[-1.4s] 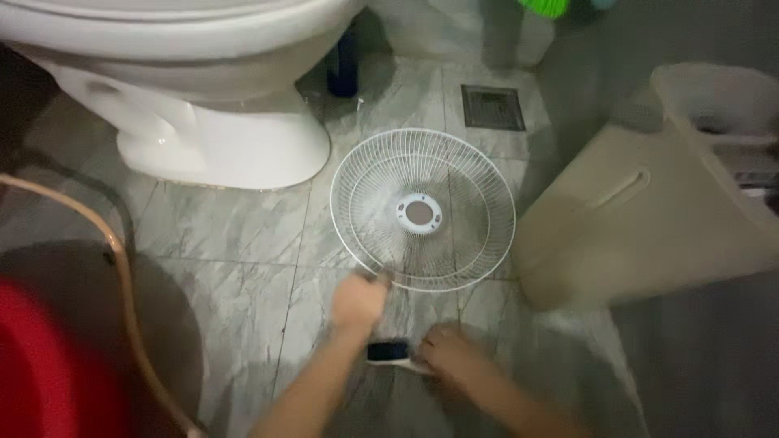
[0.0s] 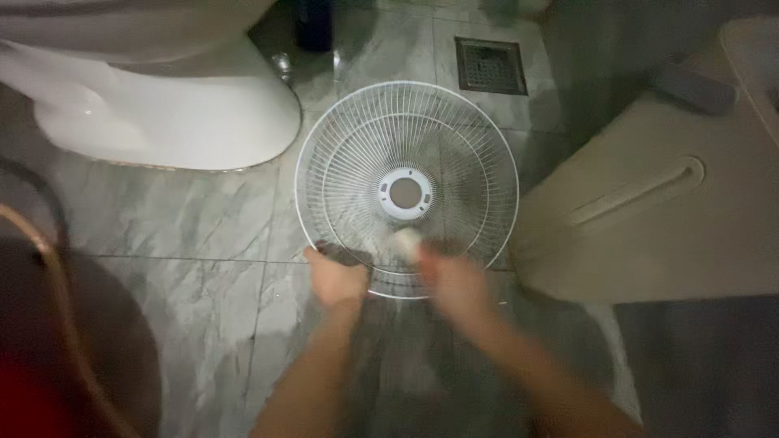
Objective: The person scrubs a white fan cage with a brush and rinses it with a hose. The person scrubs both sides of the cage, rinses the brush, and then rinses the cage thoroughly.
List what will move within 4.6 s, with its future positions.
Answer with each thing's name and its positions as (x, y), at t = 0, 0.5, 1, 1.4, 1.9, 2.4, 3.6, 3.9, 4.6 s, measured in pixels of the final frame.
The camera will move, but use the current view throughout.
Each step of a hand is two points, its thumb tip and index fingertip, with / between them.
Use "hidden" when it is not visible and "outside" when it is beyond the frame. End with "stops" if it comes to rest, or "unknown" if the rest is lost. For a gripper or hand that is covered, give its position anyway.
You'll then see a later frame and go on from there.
white wire fan cage: (405, 191) (397, 204) (390, 202) (390, 206) (389, 205) (390, 202) (395, 202) (394, 202) (405, 201)
white scrub brush with orange handle: (416, 252) (450, 227) (458, 222) (441, 239) (450, 235) (394, 255) (447, 243) (455, 241) (458, 252)
left hand: (361, 264)/(313, 248) (406, 293)/(365, 211) (407, 296)/(352, 237) (406, 292)/(366, 245) (409, 294)/(363, 247) (393, 273)/(367, 243) (416, 290)/(378, 258) (416, 290)/(380, 251) (419, 288)/(381, 247)
right hand: (421, 264)/(430, 282) (454, 237)/(456, 223) (448, 239)/(455, 256) (439, 255)/(447, 275) (444, 253)/(450, 253) (407, 253)/(419, 264) (445, 263)/(457, 278) (460, 247)/(470, 265) (460, 260)/(474, 272)

